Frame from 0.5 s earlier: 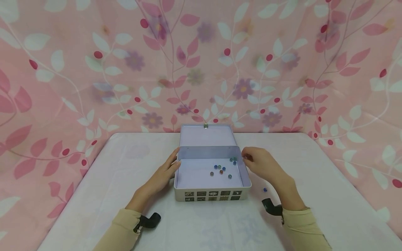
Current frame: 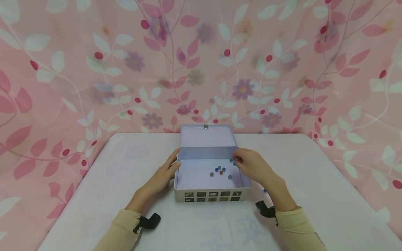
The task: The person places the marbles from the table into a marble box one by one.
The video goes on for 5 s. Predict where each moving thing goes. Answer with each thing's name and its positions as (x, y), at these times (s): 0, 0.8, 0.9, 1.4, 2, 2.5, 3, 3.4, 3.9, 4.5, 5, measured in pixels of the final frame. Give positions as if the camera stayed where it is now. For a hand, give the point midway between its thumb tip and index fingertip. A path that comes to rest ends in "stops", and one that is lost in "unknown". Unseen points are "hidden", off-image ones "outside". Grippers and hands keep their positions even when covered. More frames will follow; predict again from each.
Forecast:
blue glass marble: (236, 160) (226, 165) (224, 165) (218, 169) stops
right hand: (233, 162) (222, 167) (221, 169) (215, 174) (217, 178) (216, 176) (217, 173) (222, 170) (234, 163) (250, 169) (264, 184)

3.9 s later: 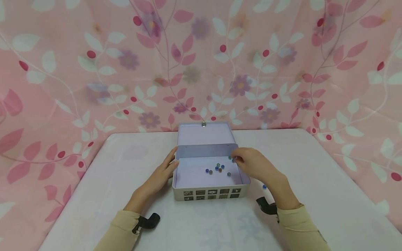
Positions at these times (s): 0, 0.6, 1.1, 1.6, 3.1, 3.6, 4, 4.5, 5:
blue glass marble: (264, 187) (264, 187) (264, 187) (264, 187) hidden hidden hidden (235, 160) (229, 162)
right hand: (233, 161) (248, 166) (263, 181) (260, 182) (254, 170) (248, 164) (244, 162) (232, 162) (226, 165)

